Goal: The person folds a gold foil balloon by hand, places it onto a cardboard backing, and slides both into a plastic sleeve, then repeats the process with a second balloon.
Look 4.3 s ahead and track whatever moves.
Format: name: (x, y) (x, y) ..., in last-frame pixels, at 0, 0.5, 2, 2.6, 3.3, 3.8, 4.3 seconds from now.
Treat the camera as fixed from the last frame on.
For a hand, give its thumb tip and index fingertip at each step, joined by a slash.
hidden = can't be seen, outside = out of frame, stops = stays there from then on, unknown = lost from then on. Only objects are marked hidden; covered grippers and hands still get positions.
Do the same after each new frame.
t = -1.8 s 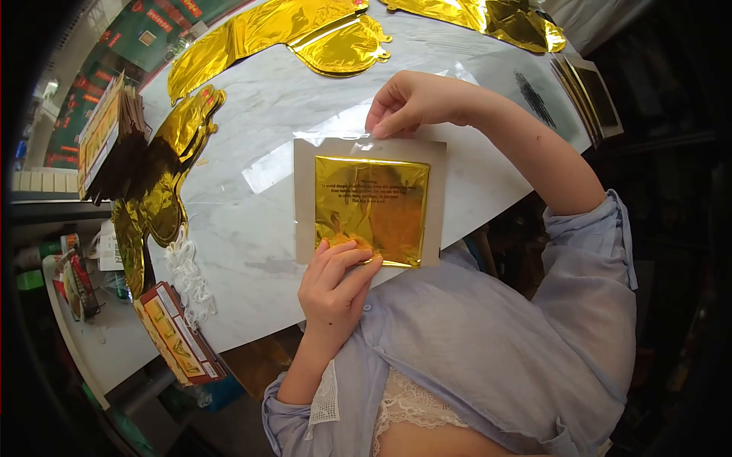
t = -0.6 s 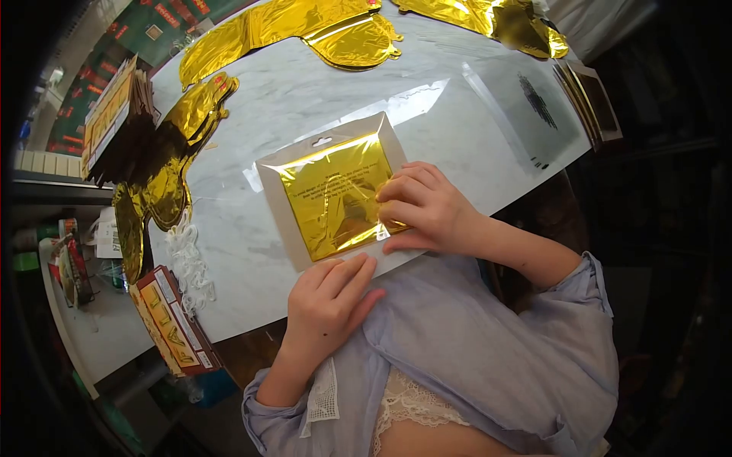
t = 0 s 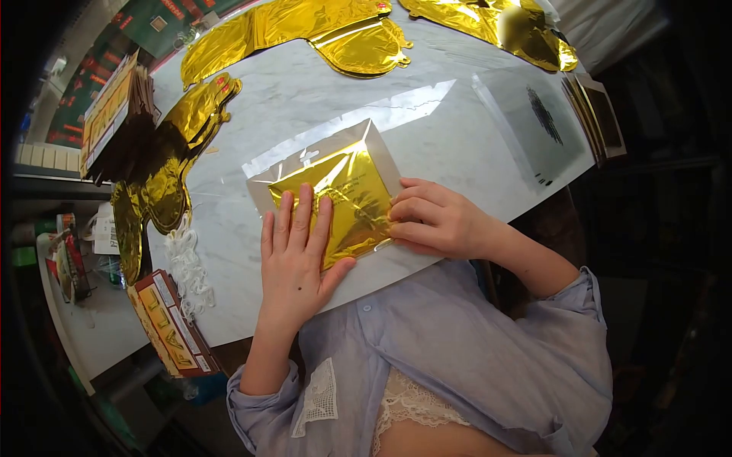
gold balloon packet in clear sleeve with cardboard backing: (334, 201) (343, 205) hidden (344, 202) (345, 205) (348, 206) (358, 220)
thin clear adhesive liner strip: hidden hidden (438, 211) (415, 213) (423, 229) hidden hidden
left hand: (351, 259)/(326, 198) (353, 220)/(353, 172) unknown
right hand: (402, 243)/(397, 230) (485, 66)/(488, 65) (454, 223)/(453, 214) (425, 217)/(422, 201) (442, 225)/(444, 217) (489, 221)/(486, 213) (457, 288)/(448, 269)

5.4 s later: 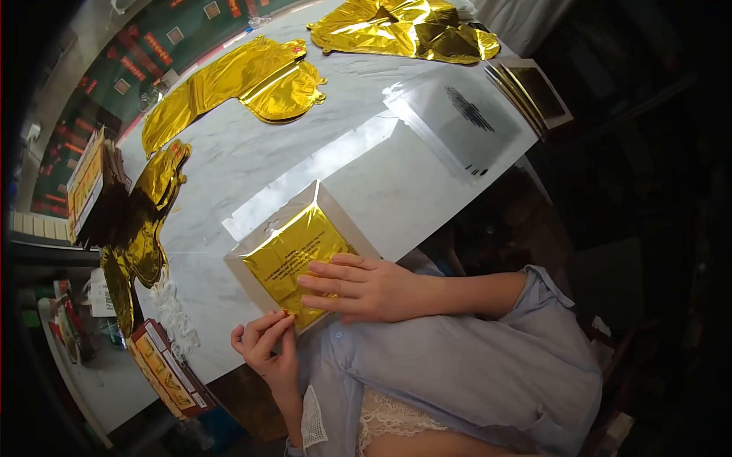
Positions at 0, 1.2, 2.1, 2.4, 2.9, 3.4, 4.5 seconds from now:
gold foil letter A balloon: (406, 30) (406, 30) (406, 30) (380, 2) (382, 6) outside (323, 161)
left hand: (289, 325)/(288, 319) (275, 274)/(269, 246) (320, 67)/(326, 52) (317, 69)/(321, 51) (329, 65)/(326, 49) (330, 65)/(327, 49) (278, 177)/(260, 187)
right hand: (345, 299)/(314, 294) (365, 37)/(370, 33) (369, 52)/(365, 52) (335, 48)/(340, 42) (346, 26)/(346, 30) outside (324, 183)/(329, 175)

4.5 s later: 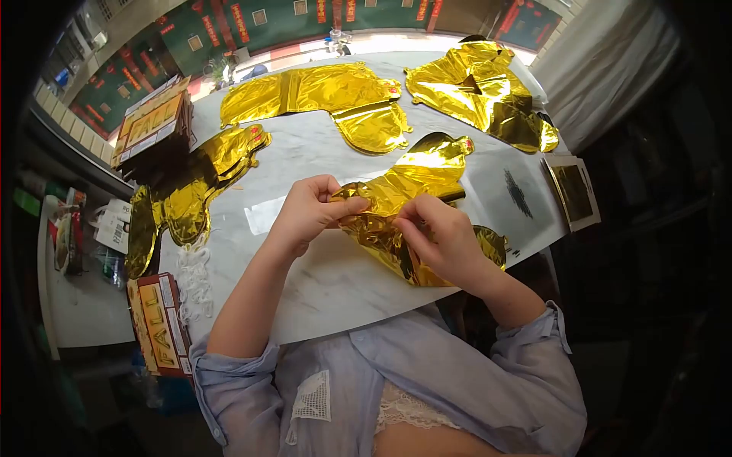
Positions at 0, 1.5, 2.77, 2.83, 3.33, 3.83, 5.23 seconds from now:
gold foil letter A balloon: (412, 206) (345, 243) (357, 238) stops
gold foil letter L balloon: (323, 90) (323, 90) (318, 92) (318, 92) (324, 74) outside (503, 108)
left hand: (359, 201)/(339, 204) (321, 260)/(312, 232) (352, 159)/(351, 136) (352, 160)/(350, 137) (353, 162)/(357, 143) (352, 162)/(354, 143) (345, 155)/(335, 152)
right hand: (401, 222)/(407, 217) (379, 143)/(378, 130) (378, 140)/(382, 134) (377, 138)/(383, 131) (355, 29)/(359, 33) unknown

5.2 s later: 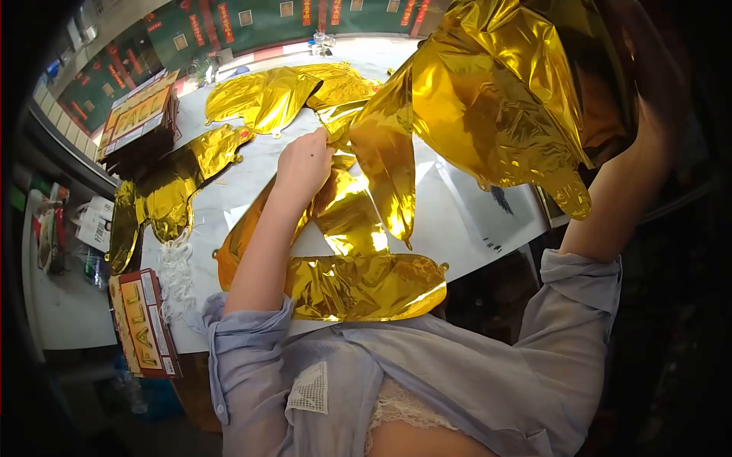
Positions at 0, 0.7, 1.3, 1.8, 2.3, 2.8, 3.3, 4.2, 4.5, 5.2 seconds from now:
gold foil letter L balloon: (486, 103) (437, 140) (336, 224) (319, 240) (305, 245) (301, 248) (284, 258) (257, 255) stops
gold foil letter F balloon: (169, 183) (169, 183) (169, 183) (169, 183) (169, 183) (169, 183) (169, 183) (152, 185) (151, 131) (327, 222)
left hand: (329, 151)/(319, 148) (295, 220)/(325, 162) (238, 223)/(243, 210) (261, 276)/(260, 261) (290, 306)/(276, 274) (288, 307)/(275, 274) (259, 311)/(238, 271) (151, 225)/(146, 208) (152, 221)/(146, 208) (260, 229)/(262, 210)
right hand: outside (558, 7)/(544, 9) (466, 246)/(449, 232) (366, 249)/(344, 220) (345, 245)/(321, 216) (344, 245)/(319, 216) (207, 225)/(203, 217) (123, 164)/(128, 162) (148, 77)/(144, 86) (432, 216)/(396, 188)

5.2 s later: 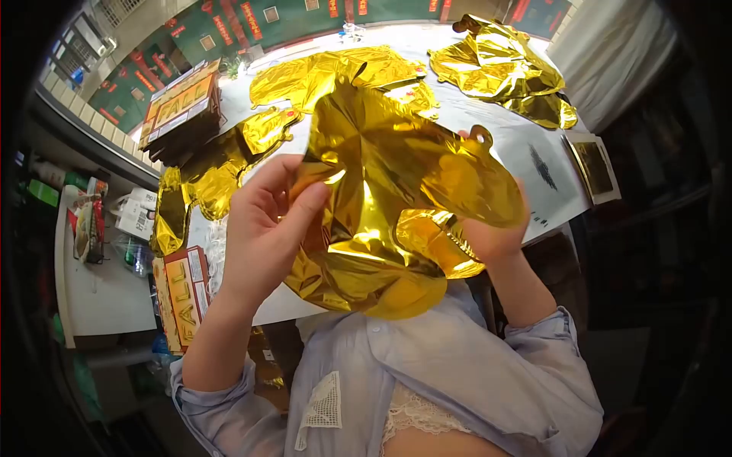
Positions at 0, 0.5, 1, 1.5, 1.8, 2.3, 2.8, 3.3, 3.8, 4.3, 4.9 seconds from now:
gold foil letter F balloon: (383, 189) (425, 274) (401, 211) (400, 207) (401, 208) (403, 206) (403, 207) (404, 207) (403, 213) (403, 213) (402, 206)
left hand: (323, 186)/(324, 169) (350, 318)/(360, 274) (273, 233)/(264, 216) (274, 232)/(260, 215) (271, 233)/(259, 219) (314, 236)/(321, 204) stops
right hand: (485, 179)/(450, 153) (480, 217)/(478, 216) (455, 166)/(463, 148) (451, 165)/(453, 145) (452, 166)/(443, 144) (452, 166)/(442, 144) (451, 166)/(441, 143) (457, 161)/(445, 143) (460, 167)/(444, 147) (461, 168)/(444, 149) (482, 264)/(478, 249)

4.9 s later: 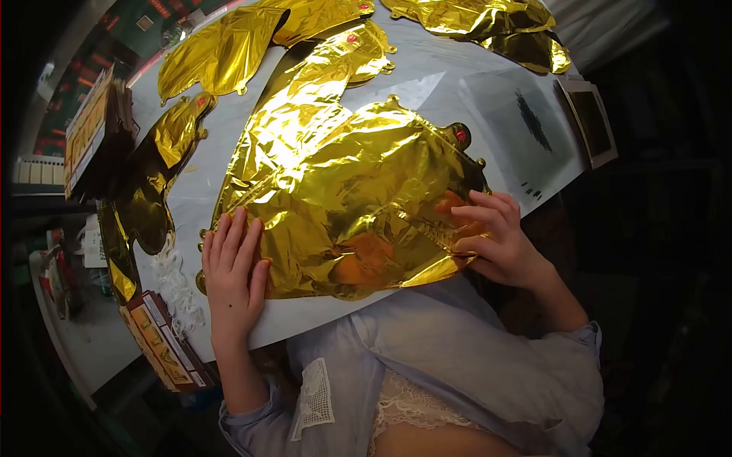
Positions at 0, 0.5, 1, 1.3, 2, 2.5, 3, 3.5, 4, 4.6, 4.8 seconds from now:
gold foil letter F balloon: (355, 206) (337, 201) (330, 196) (330, 194) (334, 190) (341, 182) (347, 175) (347, 173) (342, 175) (329, 182) (317, 195)
left hand: (259, 261)/(256, 220) (261, 261)/(257, 221) (262, 262)/(257, 221) (262, 261)/(257, 222) (344, 268)/(332, 200) unknown
right hand: (464, 257)/(460, 245) (434, 163)/(431, 157) (380, 131)/(374, 128) (378, 126)/(366, 117) (374, 121)/(361, 105) (409, 107)/(398, 63) (367, 227)/(363, 160) (354, 257)/(341, 186) (379, 219)/(380, 149) (397, 183)/(390, 132) (396, 182)/(389, 131)

